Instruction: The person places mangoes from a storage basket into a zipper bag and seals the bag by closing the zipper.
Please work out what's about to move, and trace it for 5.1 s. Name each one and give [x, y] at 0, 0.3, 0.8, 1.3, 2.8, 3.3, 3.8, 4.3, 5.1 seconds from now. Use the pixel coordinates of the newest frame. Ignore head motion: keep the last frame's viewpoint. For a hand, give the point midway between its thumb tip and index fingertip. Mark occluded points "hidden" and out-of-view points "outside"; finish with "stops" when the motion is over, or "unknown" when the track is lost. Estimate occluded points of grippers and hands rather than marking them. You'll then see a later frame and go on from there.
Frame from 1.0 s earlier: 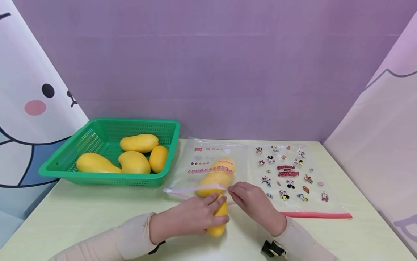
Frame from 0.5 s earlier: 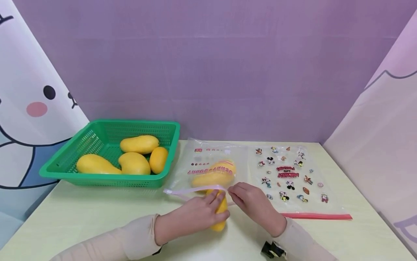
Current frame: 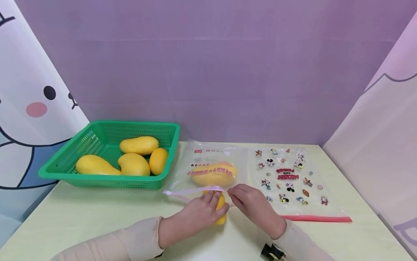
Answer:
slender yellow mango: [214, 175] [214, 174] [216, 171] [216, 170] hidden [219, 164] stops
small yellow mango: [218, 205] [217, 202] [216, 196] [216, 192] hidden [221, 186] stops
left hand: [218, 206] [219, 203] [218, 198] [217, 192] unknown
right hand: [228, 196] [229, 196] [229, 195] [229, 195] [232, 191] [234, 189] [234, 190] [232, 190] [232, 192]

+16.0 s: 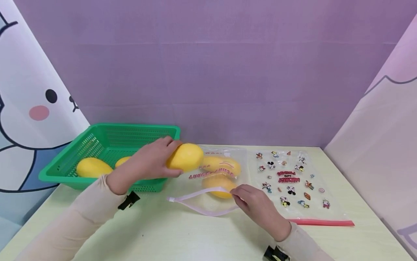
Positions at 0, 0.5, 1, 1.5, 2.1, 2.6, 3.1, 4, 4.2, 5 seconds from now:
large yellow mango: hidden [190, 169] [197, 184] [202, 197] [204, 209] [206, 217] [207, 214] [208, 209] [208, 208] [210, 205]

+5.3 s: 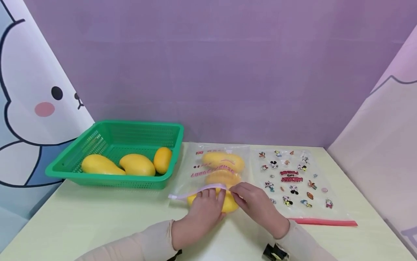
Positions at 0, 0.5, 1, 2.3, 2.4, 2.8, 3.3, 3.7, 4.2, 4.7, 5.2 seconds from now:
slender yellow mango: [223, 162] [223, 162] [222, 158] [220, 151] stops
small yellow mango: [223, 180] [223, 179] [223, 176] [222, 167] stops
large yellow mango: [214, 201] [215, 199] [216, 195] [219, 183] [219, 183] [219, 182] [218, 185] stops
left hand: [222, 202] [225, 200] [226, 195] [228, 178] [227, 178] [226, 178] [225, 184] [225, 186] [224, 189] [209, 214] [166, 206]
right hand: [230, 195] [231, 194] [231, 194] [234, 192] [234, 192] [235, 192] [234, 192] [234, 192] [233, 193] [235, 199] [236, 205]

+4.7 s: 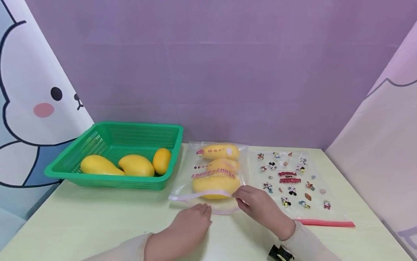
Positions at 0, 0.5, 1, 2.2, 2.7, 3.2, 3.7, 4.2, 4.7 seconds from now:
left hand: [208, 215] [165, 207] [170, 200] [172, 210] [172, 208] stops
right hand: [234, 200] [234, 206] [235, 207] [222, 221] [192, 227] [176, 217] [168, 207] [172, 204] [171, 204]

